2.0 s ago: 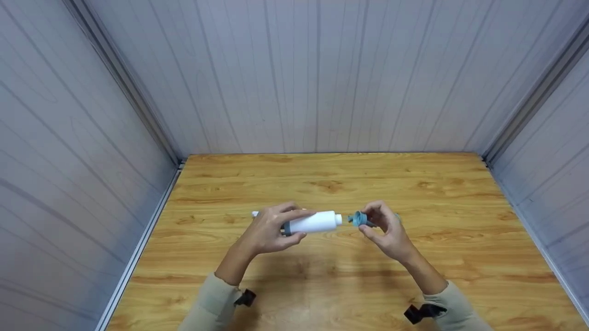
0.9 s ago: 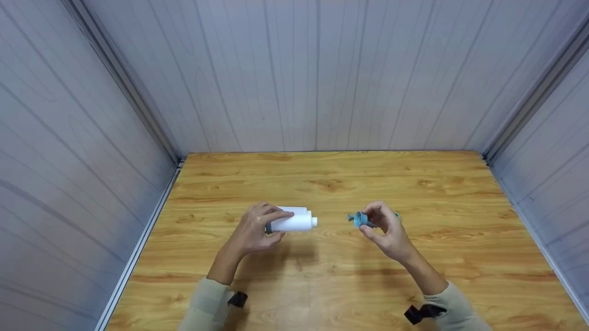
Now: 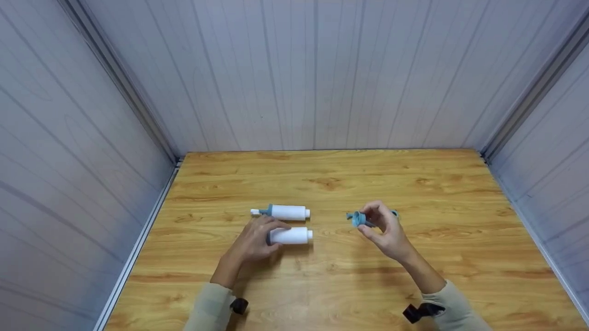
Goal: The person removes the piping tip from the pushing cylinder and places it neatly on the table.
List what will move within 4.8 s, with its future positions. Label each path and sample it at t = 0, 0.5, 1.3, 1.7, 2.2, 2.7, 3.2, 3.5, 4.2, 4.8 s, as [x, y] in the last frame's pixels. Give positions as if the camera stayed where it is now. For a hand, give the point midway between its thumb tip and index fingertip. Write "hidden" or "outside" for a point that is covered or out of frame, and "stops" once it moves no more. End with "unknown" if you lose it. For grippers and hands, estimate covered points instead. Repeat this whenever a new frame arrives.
teal screw ring cap: [358, 220] [357, 219] [356, 220] [356, 219] [356, 221] [356, 224] [357, 225] [356, 224] [350, 219] [341, 219]
thin teal piping tip: [369, 223] [369, 223] [368, 224] [368, 224] [367, 226] [367, 229] [368, 230] [367, 227] [360, 222] [352, 222]
left hand: [282, 235] [280, 239] [282, 240] [283, 240] [284, 239] [288, 231] [299, 232] [306, 229] [321, 217] [332, 216]
right hand: [357, 218] [357, 218] [356, 219] [356, 219] [355, 220] [355, 223] [354, 225] [353, 222] [347, 218] [339, 218]

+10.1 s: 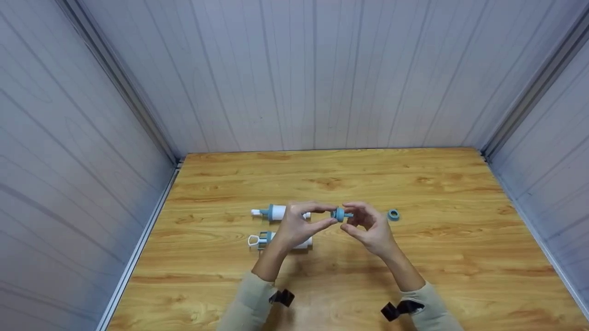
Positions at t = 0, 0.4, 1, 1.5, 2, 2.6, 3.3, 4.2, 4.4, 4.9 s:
teal screw ring cap: [340, 214] [340, 216] [343, 214] [343, 214] [351, 215] [369, 216] [391, 216] [399, 228] [400, 229] [398, 236]
thin teal piping tip: [346, 215] [346, 216] [337, 216] [337, 217] [339, 217] [346, 216] [359, 213] [361, 227] [360, 229] [359, 236]
left hand: [333, 212] [334, 214] [332, 214] [330, 215] [329, 215] [336, 215] [350, 212] [352, 227] [352, 229] [350, 235]
right hand: [341, 214] [340, 216] [343, 215] [343, 215] [350, 215] [369, 217] [390, 217] [397, 226] [397, 228] [396, 234]

